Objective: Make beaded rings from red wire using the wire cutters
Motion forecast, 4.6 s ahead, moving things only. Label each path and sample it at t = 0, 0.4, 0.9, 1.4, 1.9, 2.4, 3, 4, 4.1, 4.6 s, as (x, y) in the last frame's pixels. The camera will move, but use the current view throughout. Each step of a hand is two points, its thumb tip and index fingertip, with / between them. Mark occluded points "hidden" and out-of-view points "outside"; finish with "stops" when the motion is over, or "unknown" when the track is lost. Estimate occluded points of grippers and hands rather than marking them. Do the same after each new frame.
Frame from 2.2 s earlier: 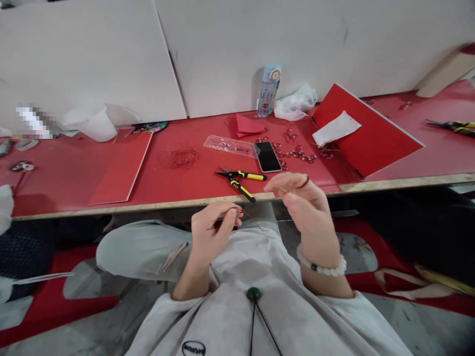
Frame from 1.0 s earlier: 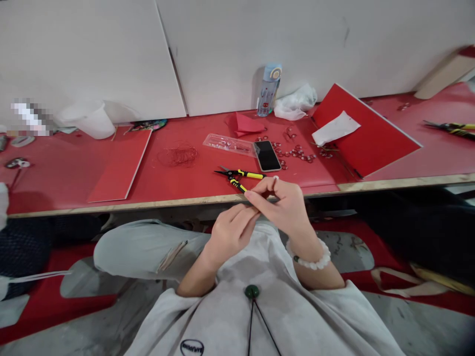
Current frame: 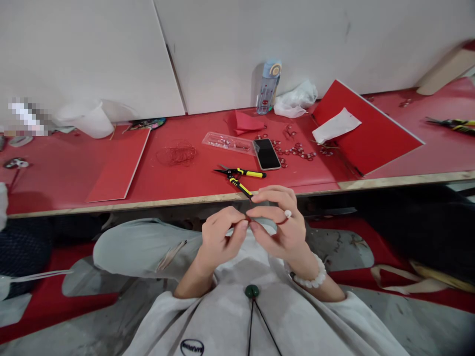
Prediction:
red wire ring in progress: (248, 220) (248, 221) (246, 224) (251, 231) (254, 238) (255, 237) (253, 233) (263, 237) (263, 235) (254, 235)
left hand: (245, 221)/(247, 230) (243, 221)/(248, 228) (236, 221)/(243, 231) (242, 226)/(244, 239) (247, 230)/(245, 247) (246, 228)/(244, 246) (248, 224)/(244, 242) (256, 235)/(248, 251) (255, 234)/(247, 251) (250, 231)/(240, 247)
right hand: (251, 218)/(246, 217) (256, 218)/(247, 221) (256, 228)/(240, 221) (251, 224)/(240, 207) (242, 238)/(255, 232) (256, 232)/(257, 240) (254, 229)/(254, 237) (242, 204)/(274, 220) (240, 207)/(271, 222) (265, 224)/(258, 219)

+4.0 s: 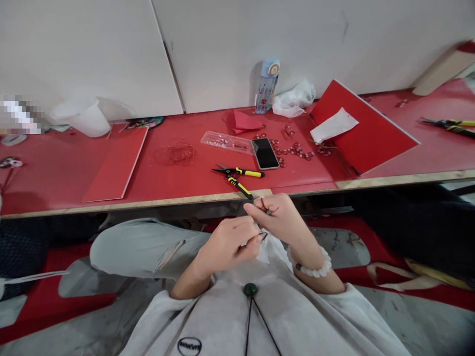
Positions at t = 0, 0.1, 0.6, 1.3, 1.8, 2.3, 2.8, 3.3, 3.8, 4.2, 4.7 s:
red wire ring in progress: (262, 236) (261, 235) (253, 235) (258, 242) (254, 231) (259, 241) (253, 236) (254, 231) (257, 223) (252, 219) (250, 217)
left hand: (255, 234)/(247, 251) (254, 234)/(246, 250) (249, 231)/(239, 247) (249, 235)/(234, 249) (249, 227)/(238, 246) (260, 244)/(243, 257) (251, 240)/(246, 250) (248, 231)/(244, 245) (252, 220)/(245, 238) (247, 214)/(244, 229) (241, 216)/(246, 220)
right hand: (241, 203)/(273, 219) (239, 207)/(270, 221) (263, 223)/(257, 218) (252, 231)/(257, 239) (252, 220)/(251, 220) (260, 235)/(257, 236) (261, 240)/(259, 254) (266, 232)/(263, 235) (265, 222)/(271, 236) (259, 230)/(265, 238) (257, 229)/(251, 236)

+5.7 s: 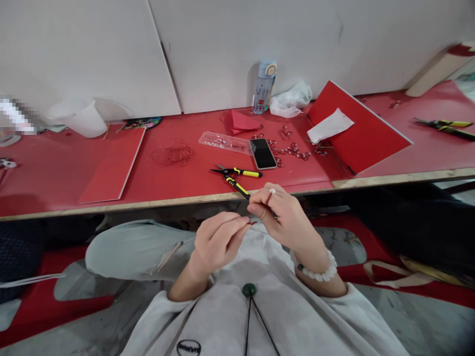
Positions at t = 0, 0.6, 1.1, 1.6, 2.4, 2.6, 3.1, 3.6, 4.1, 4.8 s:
red wire ring in progress: (252, 222) (251, 223) (253, 237) (250, 240) (244, 222) (246, 219) (251, 226) (250, 235) (248, 234) (247, 230)
left hand: (245, 224)/(249, 225) (242, 227)/(248, 226) (242, 231)/(249, 239) (240, 234)/(247, 239) (238, 221)/(244, 224) (238, 218)/(244, 220) (246, 238)/(251, 238) (249, 252)/(248, 249) (244, 237)/(248, 243) (242, 238)/(236, 258)
right hand: (248, 202)/(253, 215) (272, 221)/(272, 233) (273, 219)/(271, 231) (247, 217)/(247, 222) (248, 214)/(251, 225) (251, 213)/(251, 224) (260, 215)/(250, 228) (257, 237)/(251, 241) (259, 236)/(250, 246) (241, 225)/(249, 233)

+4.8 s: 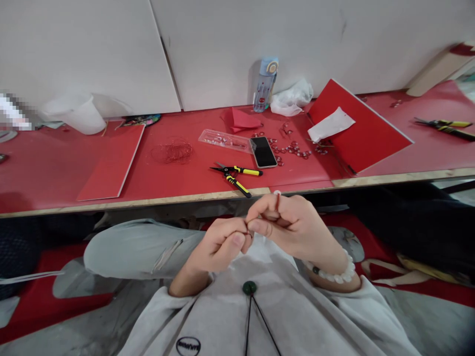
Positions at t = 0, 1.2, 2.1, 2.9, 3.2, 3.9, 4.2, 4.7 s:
red wire ring in progress: (248, 228) (242, 224) (247, 238) (248, 232) (253, 231) (257, 226) (266, 231) (259, 235)
left hand: (244, 236)/(237, 256) (235, 224)/(239, 224) (246, 242)/(249, 249) (241, 225)/(243, 243) (247, 223)/(241, 244) (251, 224)/(249, 239) (257, 229)/(253, 247) (254, 236)/(246, 254)
right hand: (242, 223)/(250, 231) (269, 224)/(265, 211) (250, 239)/(250, 247) (254, 222)/(244, 231) (256, 228)/(253, 238) (250, 208)/(272, 227) (251, 202)/(282, 220) (266, 229)/(267, 221)

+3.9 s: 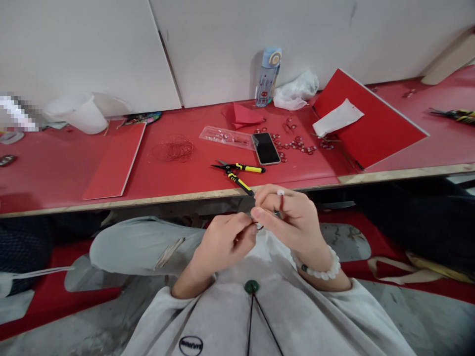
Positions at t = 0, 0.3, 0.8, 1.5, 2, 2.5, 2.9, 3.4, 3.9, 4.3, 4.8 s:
red wire ring in progress: (258, 225) (268, 231) (261, 236) (256, 238) (251, 237) (251, 235) (252, 229) (253, 233) (251, 232) (253, 232) (256, 241)
left hand: (252, 223)/(251, 239) (258, 228)/(255, 247) (255, 236)/(247, 254) (250, 239)/(247, 257) (239, 231)/(243, 251) (239, 226)/(241, 248) (242, 228)/(242, 245) (243, 232)/(245, 252) (241, 227)/(239, 248) (245, 226)/(240, 251) (251, 231)/(248, 255)
right hand: (251, 208)/(274, 227) (252, 201)/(284, 220) (268, 230)/(268, 221) (255, 229)/(250, 241) (257, 221)/(247, 227) (258, 228)/(250, 233) (258, 223)/(254, 220) (253, 228)/(253, 237) (251, 229)/(252, 236) (250, 226)/(250, 232) (248, 232)/(274, 247)

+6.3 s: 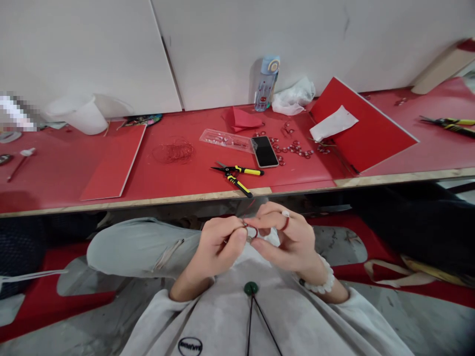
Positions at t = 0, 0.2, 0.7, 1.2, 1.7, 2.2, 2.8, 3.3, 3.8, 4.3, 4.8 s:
red wire ring in progress: (252, 231) (252, 230) (249, 230) (252, 231) (260, 232) (255, 226) (256, 220) (254, 217) (254, 220) (253, 220) (255, 232)
left hand: (244, 227)/(236, 251) (247, 225)/(236, 250) (244, 229)/(241, 248) (242, 225)/(236, 249) (252, 228)/(246, 247) (249, 223)/(239, 246) (254, 225)/(241, 243) (251, 215)/(244, 235) (246, 216)/(245, 232) (246, 218)/(244, 232) (245, 227)/(240, 245)
right hand: (250, 238)/(242, 227) (255, 231)/(253, 237) (255, 235)/(253, 243) (251, 231)/(252, 239) (241, 223)/(273, 228) (256, 228)/(256, 219) (255, 222)/(249, 216) (254, 215)/(251, 217) (259, 212)/(254, 220) (250, 224)/(262, 219) (256, 231)/(262, 239)

